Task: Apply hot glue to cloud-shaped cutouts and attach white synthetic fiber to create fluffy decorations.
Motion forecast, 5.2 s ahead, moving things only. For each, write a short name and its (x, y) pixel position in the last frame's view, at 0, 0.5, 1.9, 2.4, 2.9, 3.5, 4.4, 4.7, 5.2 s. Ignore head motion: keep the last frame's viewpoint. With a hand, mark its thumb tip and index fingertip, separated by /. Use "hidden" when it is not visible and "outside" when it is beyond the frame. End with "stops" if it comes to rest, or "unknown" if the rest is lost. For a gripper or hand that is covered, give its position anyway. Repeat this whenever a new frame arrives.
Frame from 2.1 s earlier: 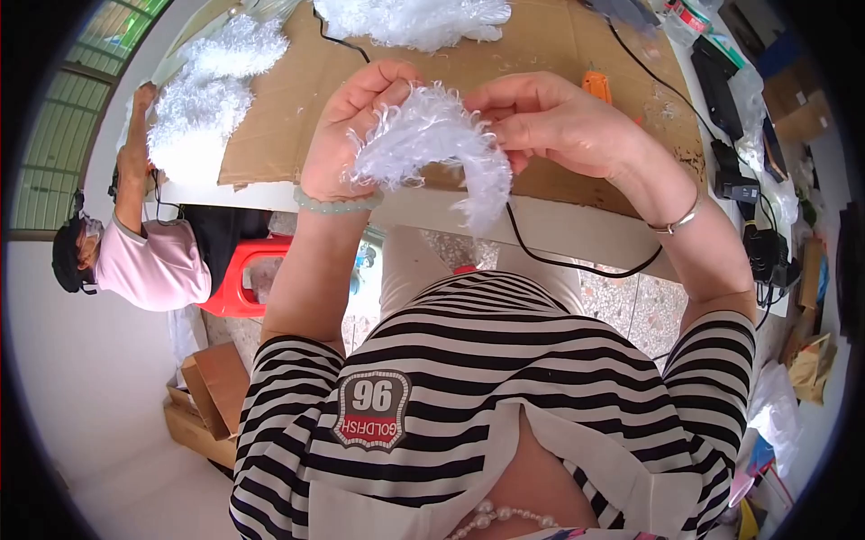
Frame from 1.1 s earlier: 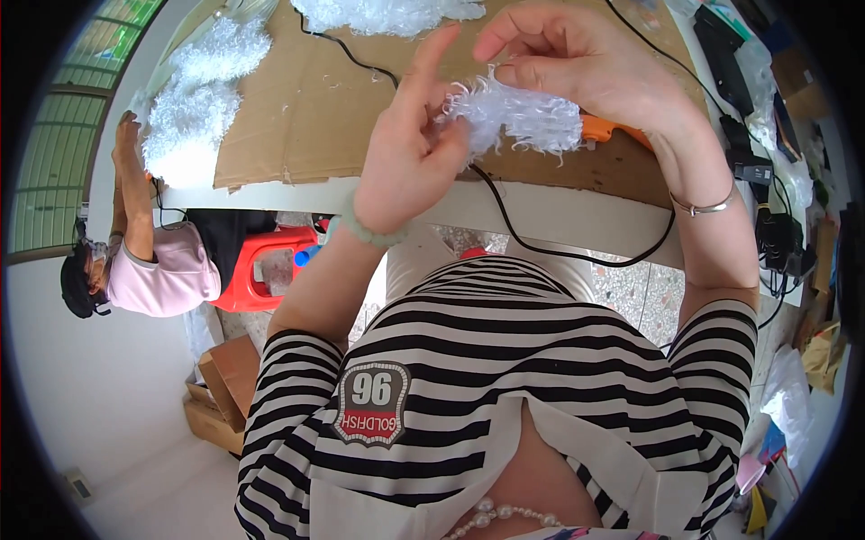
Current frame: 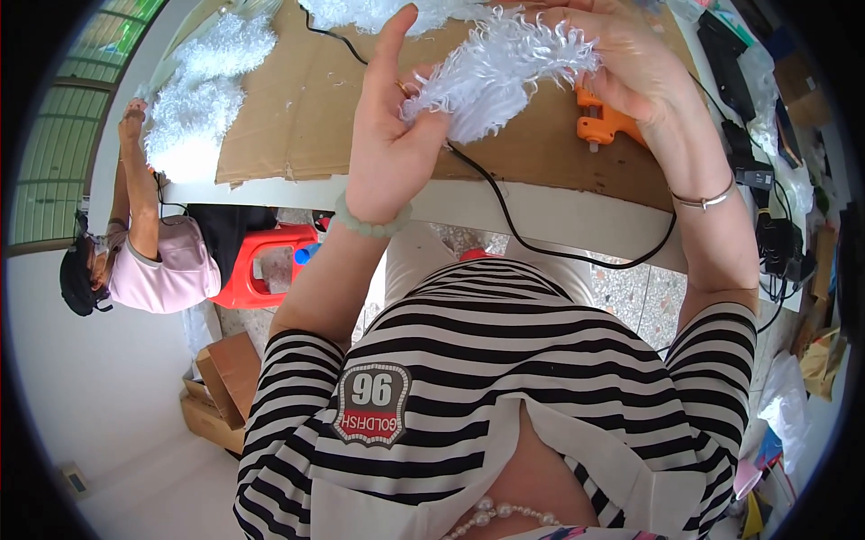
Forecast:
white fluffy cloud-shaped fabric cutout: (497, 70) (440, 99) (463, 98) (493, 91) (498, 87) (469, 90) (485, 90) (498, 80) (483, 84)
left hand: (448, 109)/(401, 16) (413, 60)/(432, 60) (412, 91)/(411, 86) (451, 105)/(479, 77) (451, 105)/(482, 74) (430, 72)/(442, 35) (464, 89)/(476, 75) (454, 88)/(478, 62) (457, 37)/(456, 34)
right hand: (521, 16)/outside (506, 62)/(484, 24) (523, 110)/(515, 100) (553, 77)/(553, 72) (560, 70)/(556, 61) (525, 95)/(512, 86) (536, 86)/(523, 82) (572, 45)/(558, 44) (554, 48)/(544, 37)

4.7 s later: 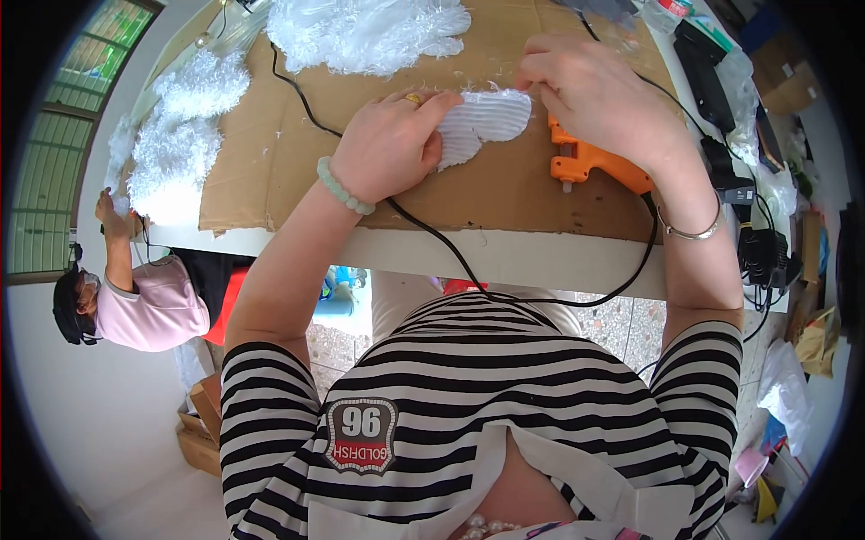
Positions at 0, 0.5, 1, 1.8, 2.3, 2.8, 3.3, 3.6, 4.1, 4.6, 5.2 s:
clear plastic piece: hidden hidden hidden hidden hidden outside outside (478, 54) (501, 104) (497, 110) (476, 114)
left hand: (432, 132)/(455, 105) (433, 80)/(432, 75) (389, 46)/(392, 41) (366, 54)/(368, 51) (392, 54)/(365, 12) (405, 48)/(397, 14) (393, 31)/(391, 15) (410, 56)/(419, 32) (426, 98)/(444, 84) (423, 93)/(438, 81) (432, 108)/(439, 93)
right hand: (550, 82)/(536, 82) (533, 90)/(522, 78) outside (616, 4)/(629, 8) (618, 5)/outside outside outside (537, 17)/(525, 14) (598, 88)/(583, 74) (601, 99)/(585, 86) (556, 142)/(544, 116)

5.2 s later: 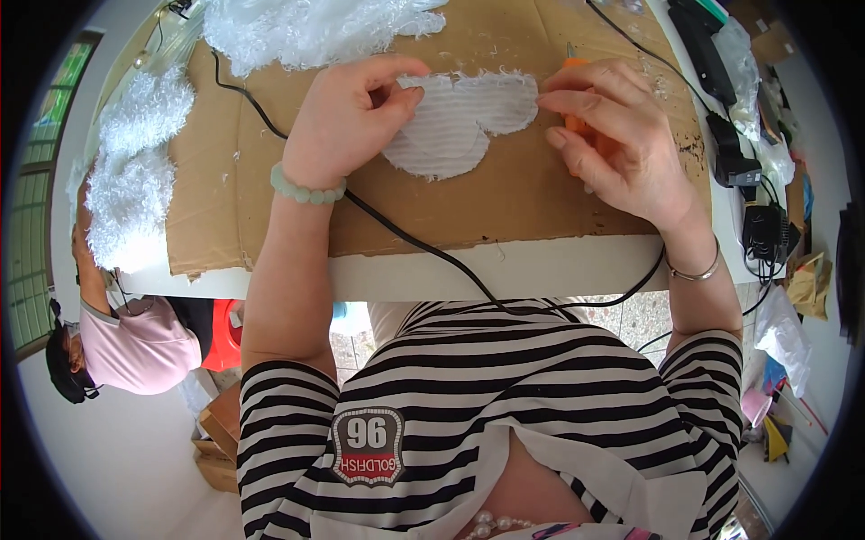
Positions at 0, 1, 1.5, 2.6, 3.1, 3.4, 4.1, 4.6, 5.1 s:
white fluffy cloud-shaped fabric cutout: (454, 121) (436, 126) (446, 117) (444, 115) (439, 112) (439, 111) (436, 110) (435, 108) (446, 112)
left hand: (413, 98)/(419, 79) (339, 51)/(332, 54) (434, 183)/(442, 159) (448, 190)/(448, 154) (454, 191)/(452, 153) stops
right hand: (570, 132)/(556, 104) (506, 150)/(487, 120) (544, 116)/(523, 88) (548, 136)/(541, 114) (540, 144)/(521, 122) (547, 135)/(527, 115) (542, 107)/(521, 81) (504, 118)/(488, 81) (618, 95)/(588, 44)

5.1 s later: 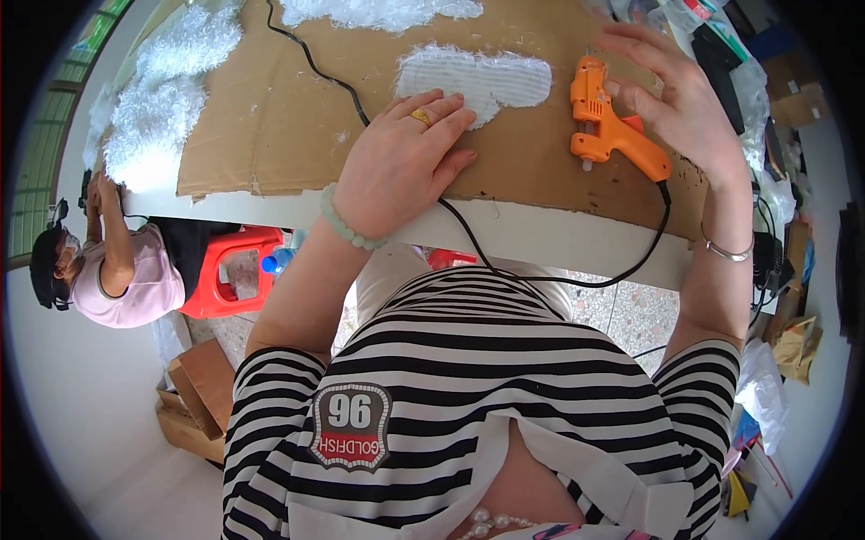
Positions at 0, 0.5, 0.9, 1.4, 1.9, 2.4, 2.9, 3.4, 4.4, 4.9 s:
orange hot glue gun: (604, 124) (605, 117) (674, 64) (554, 48) (523, 61) (524, 61) (545, 62) (556, 55) (534, 63) (575, 24)
left hand: (465, 152)/(469, 114) (438, 124)/(466, 98) (432, 130)/(469, 99) (463, 150)/(489, 117) (455, 167)/(485, 135) (452, 167)/(480, 136) (451, 160)/(476, 130) (450, 153)/(471, 127) (443, 152)/(468, 124) (441, 151)/(471, 124)
right hand: (623, 87)/(601, 41) (643, 150)/(621, 93) (684, 111)/(651, 57) (597, 77)/(553, 67) (554, 100)/(537, 70) (549, 94)/(542, 65) (570, 94)/(564, 68) (599, 89)/(582, 62) (556, 97)/(551, 69) (621, 69)/(598, 40)

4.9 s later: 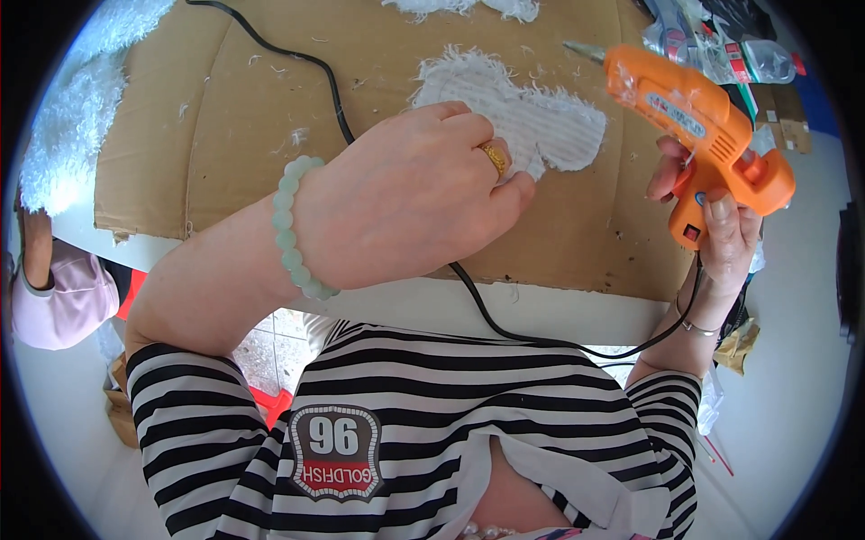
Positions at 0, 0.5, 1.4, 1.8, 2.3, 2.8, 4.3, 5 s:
orange hot glue gun: (695, 130) (686, 176) (671, 161) (658, 154) (636, 147) (635, 149) (746, 170) (681, 115)
left hand: (457, 210)/(503, 182) (467, 206)/(507, 179) (465, 207)/(505, 179) (464, 207)/(504, 179) (465, 207)/(504, 179) (462, 210)/(505, 179) (465, 193)/(503, 171) (463, 179)/(498, 165)
right hand: (711, 200)/(681, 124) (684, 242)/(689, 178) (672, 202)/(673, 152) (654, 202)/(659, 158) (634, 196)/(643, 157) (632, 198)/(634, 149) (755, 232)/(742, 160) (687, 119)/(635, 92)

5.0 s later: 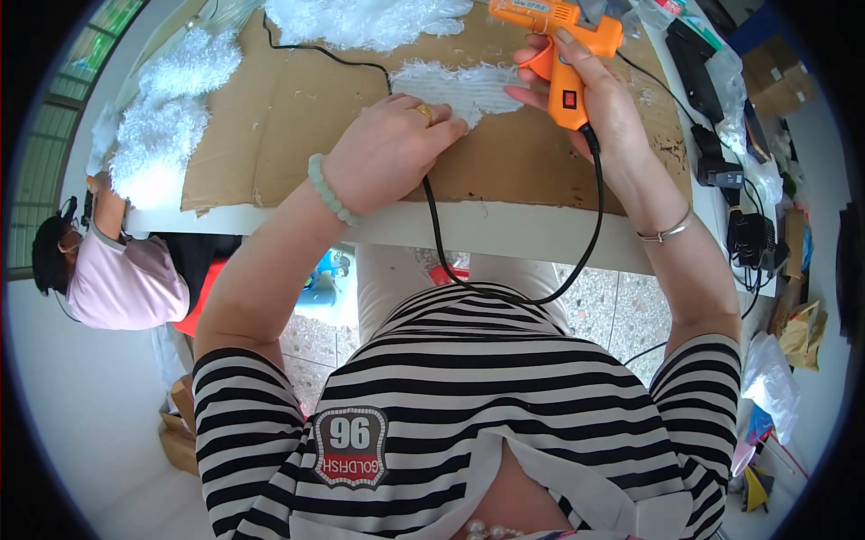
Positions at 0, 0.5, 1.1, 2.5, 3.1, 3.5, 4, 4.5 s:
white fluffy cloud-shaped fabric cutout: (457, 90) (445, 102) (440, 105) (462, 103) (463, 102) (465, 102) (463, 110) (462, 111)
orange hot glue gun: (565, 40) (531, 45) (529, 48) (560, 40) (609, 40) (585, 88) (570, 95) (558, 96)
left hand: (433, 141)/(454, 126) (411, 91)/(425, 76) (419, 71)/(422, 67) (422, 59)/(451, 30) (454, 65)/(457, 64) (451, 60)/(463, 61) (461, 64)/(467, 65) (461, 65)/(468, 63)
right hand: (561, 37)/(531, 45) (526, 50)/(499, 47) (528, 50)/(498, 47) (551, 43)/(526, 44) (593, 23)/(572, 18) (584, 119)/(568, 98) (564, 125)/(558, 114) (554, 130)/(551, 110)

